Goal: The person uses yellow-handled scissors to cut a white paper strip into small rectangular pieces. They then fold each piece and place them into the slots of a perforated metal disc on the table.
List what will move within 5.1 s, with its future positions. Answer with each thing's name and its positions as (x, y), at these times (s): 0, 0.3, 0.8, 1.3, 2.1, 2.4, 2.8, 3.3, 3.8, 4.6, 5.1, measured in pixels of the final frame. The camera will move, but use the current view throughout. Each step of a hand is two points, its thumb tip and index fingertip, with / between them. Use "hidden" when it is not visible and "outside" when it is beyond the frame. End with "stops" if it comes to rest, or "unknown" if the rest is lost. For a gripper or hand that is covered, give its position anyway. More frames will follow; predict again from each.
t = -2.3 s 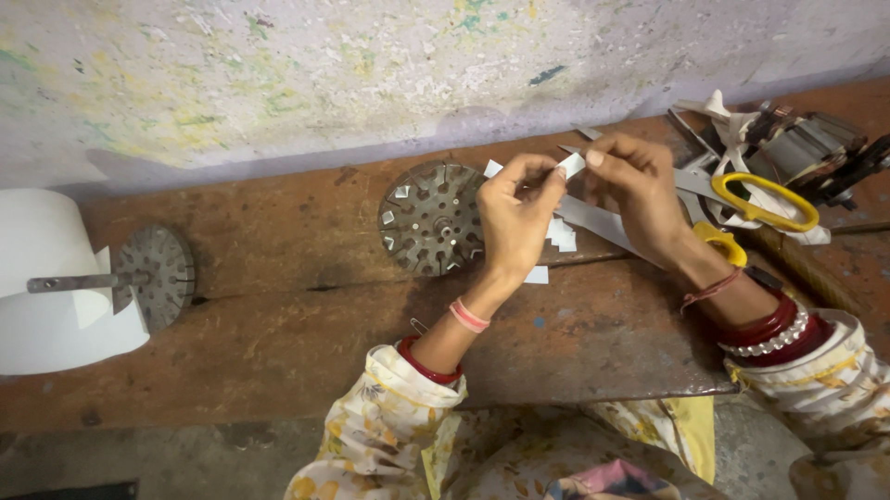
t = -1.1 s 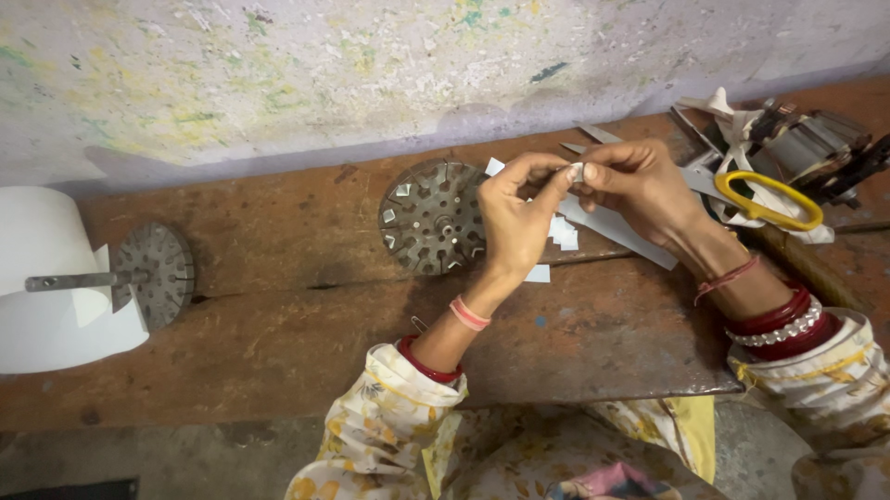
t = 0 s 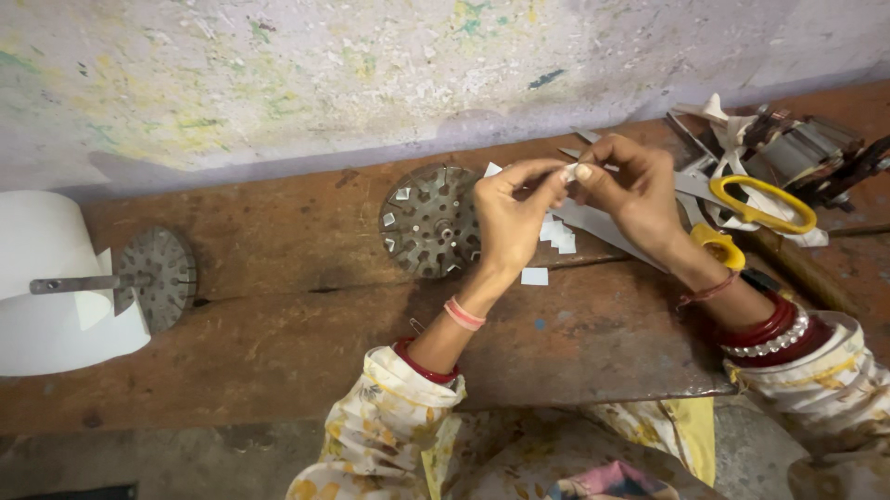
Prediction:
left hand: (564, 172)/(567, 159) (561, 175)/(562, 164) (565, 181)/(567, 166) (567, 179)/(570, 165) (570, 182)/(573, 171) (571, 185)/(577, 173) (573, 187)/(580, 175) (558, 175)/(559, 165) (559, 179)/(556, 169) (553, 173)/(554, 164) (562, 180)/(560, 171)

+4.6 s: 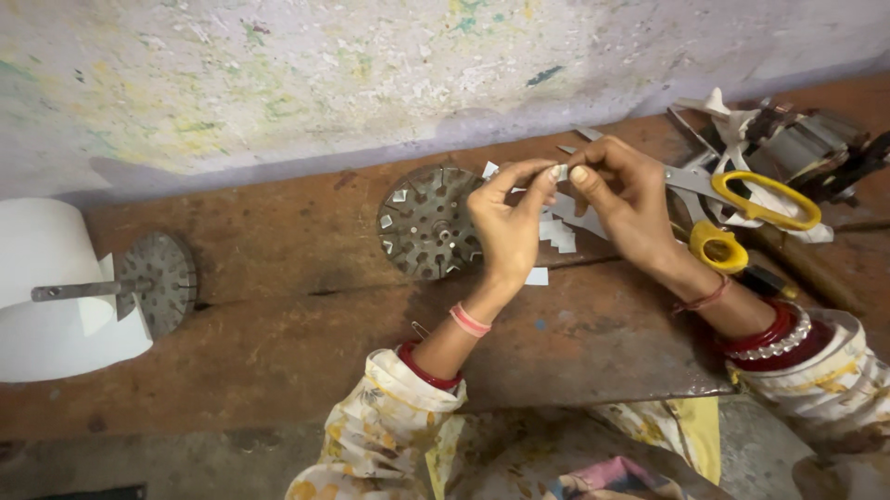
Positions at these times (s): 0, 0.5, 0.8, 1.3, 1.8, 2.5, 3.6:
left hand: (553, 171)/(554, 162) (562, 178)/(561, 169) (566, 182)/(566, 173) (560, 174)/(561, 160) (562, 182)/(561, 167) (564, 181)/(563, 166) (705, 489)/(747, 484)

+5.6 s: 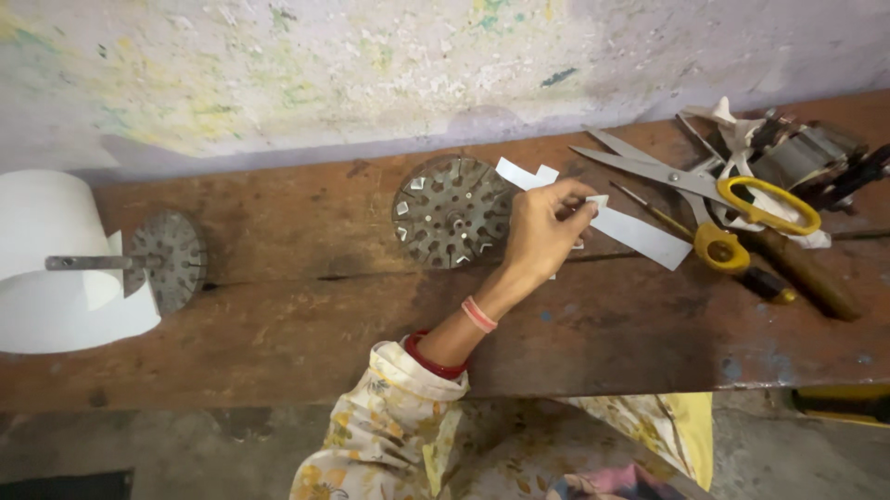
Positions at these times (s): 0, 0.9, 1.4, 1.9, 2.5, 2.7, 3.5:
small white paper piece: (598, 201) (598, 203) (596, 203) (586, 189) stops
left hand: (595, 206)/(597, 195) (594, 207)/(597, 198) (591, 208)/(596, 198) (583, 198)/(582, 175) (567, 186)/(563, 178) (568, 189)/(569, 178) (571, 195)/(572, 173)

